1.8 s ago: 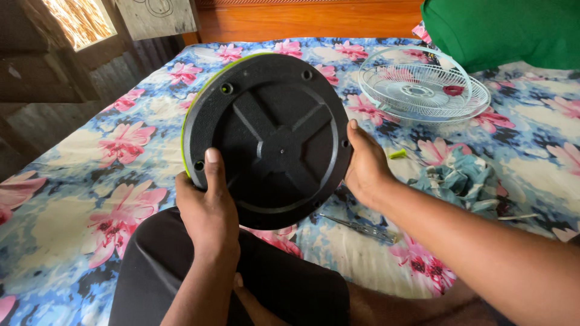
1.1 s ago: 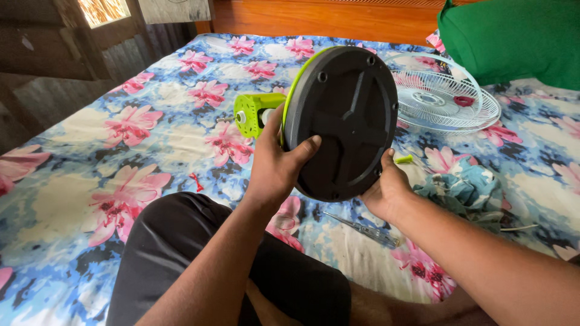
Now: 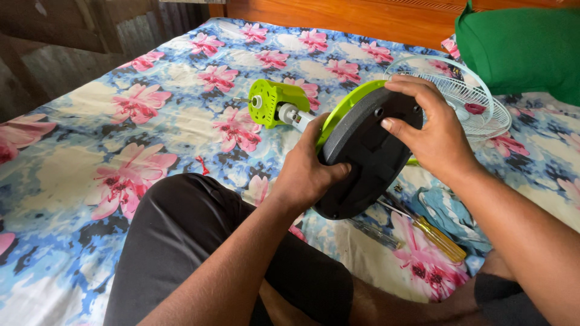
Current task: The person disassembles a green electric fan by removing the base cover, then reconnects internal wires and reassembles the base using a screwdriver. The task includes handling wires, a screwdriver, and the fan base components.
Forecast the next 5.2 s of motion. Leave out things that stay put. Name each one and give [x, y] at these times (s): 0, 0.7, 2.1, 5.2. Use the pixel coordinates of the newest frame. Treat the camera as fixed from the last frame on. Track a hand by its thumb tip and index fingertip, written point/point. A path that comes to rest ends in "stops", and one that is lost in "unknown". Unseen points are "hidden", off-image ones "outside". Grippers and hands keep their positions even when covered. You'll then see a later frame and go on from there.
green electric fan with black round base: [367, 149] [359, 150] [358, 151] [302, 130]
left hand: [346, 169]/[325, 115] [338, 171]/[325, 115] [343, 148]/[321, 127] [241, 51]/[275, 71]
right hand: [385, 125]/[389, 88] [375, 125]/[376, 88] [358, 122]/[361, 91] [303, 77]/[317, 45]

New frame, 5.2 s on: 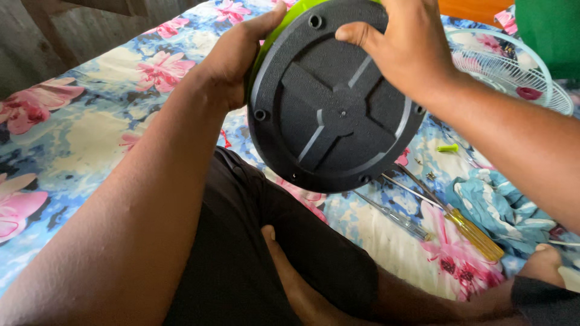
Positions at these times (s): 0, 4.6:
green electric fan with black round base: [337, 101] [346, 81]
left hand: [278, 6]/[312, 33] [323, 29]/[305, 36]

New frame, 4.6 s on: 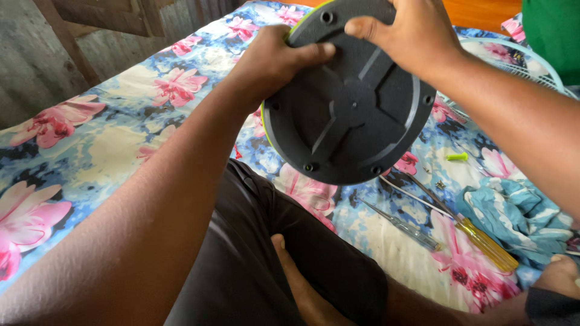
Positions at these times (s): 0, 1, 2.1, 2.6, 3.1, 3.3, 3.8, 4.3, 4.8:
green electric fan with black round base: [350, 95] [364, 125] [359, 125] [355, 126] [348, 127] [343, 130] [340, 131] [340, 130] [351, 126]
small metal screw: hidden hidden hidden hidden [348, 78] [336, 81] [335, 85] [333, 84] hidden
left hand: [327, 49]/[311, 55] [352, 103]/[322, 93] [346, 101]/[320, 91] [343, 102]/[316, 93] [343, 101]/[314, 98] [339, 103]/[311, 99] [339, 103]/[310, 98] [342, 102]/[310, 97] [342, 102]/[317, 89]

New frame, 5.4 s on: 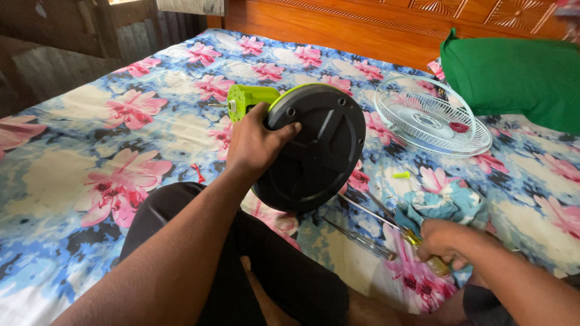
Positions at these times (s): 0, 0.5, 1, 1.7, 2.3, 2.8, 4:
green electric fan with black round base: [310, 148] [322, 146] [326, 147] [329, 147] [328, 147] stops
yellow-handled screwdriver: [415, 242] [434, 209] [466, 146] [397, 162] [394, 150] [394, 149] [385, 153]
left hand: [298, 126]/[276, 116] [311, 124]/[286, 121] [319, 125]/[292, 118] [319, 126]/[292, 120] [320, 128]/[294, 119] [320, 131]/[297, 118] [321, 132]/[300, 119]
right hand: [418, 257]/[425, 252] [437, 214]/[448, 219] [473, 156]/[469, 155] [411, 176]/[399, 164] [399, 162]/[398, 145] [409, 161]/[406, 165] [394, 155]/[389, 154]

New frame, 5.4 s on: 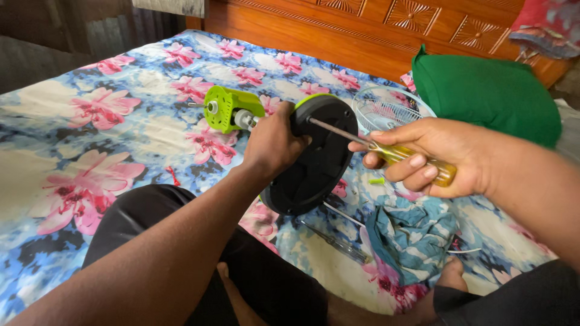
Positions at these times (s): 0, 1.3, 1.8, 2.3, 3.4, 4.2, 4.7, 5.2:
green electric fan with black round base: [310, 154] [309, 156] [290, 113] [263, 83] [297, 145] [303, 146] [307, 149] [300, 148]
yellow-handled screwdriver: [388, 151] [402, 229] [410, 232] stops
left hand: [308, 140]/[293, 116] [300, 142]/[279, 114] [255, 94]/[246, 80] [204, 52]/[180, 19] [289, 107]/[259, 100] [299, 124]/[270, 111] [305, 127]/[283, 112] [300, 125]/[278, 98]
right hand: [376, 136]/[360, 152] [381, 211]/[385, 201] [346, 118]/[344, 112] [332, 76]/[333, 68] [340, 144]/[349, 121] [382, 197]/[377, 195] [375, 208]/[376, 205] [349, 181]/[348, 178]

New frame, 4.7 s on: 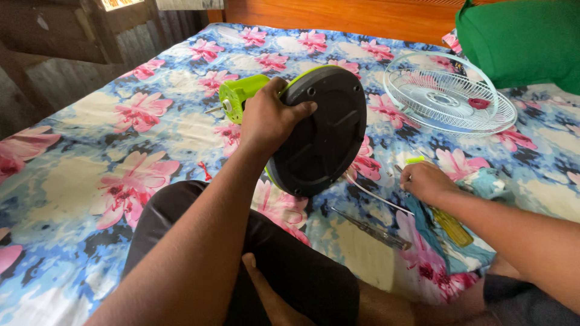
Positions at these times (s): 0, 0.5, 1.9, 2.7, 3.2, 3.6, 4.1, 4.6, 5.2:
green electric fan with black round base: [317, 131] [309, 131] [307, 142] [312, 141] stops
yellow-handled screwdriver: [440, 216] [440, 216] [440, 216] [428, 211] [444, 139] [403, 149] [395, 145] [402, 124] [402, 130]
left hand: [313, 107]/[288, 94] [306, 106]/[281, 80] [309, 111]/[290, 85] stops
right hand: [402, 185]/[403, 181] [368, 160]/[368, 157] [310, 95]/[318, 91] [417, 207]/[426, 207] [443, 151]/[443, 135] [424, 175]/[411, 141] [411, 171]/[399, 139] [428, 117]/[411, 120] [419, 143]/[427, 117]

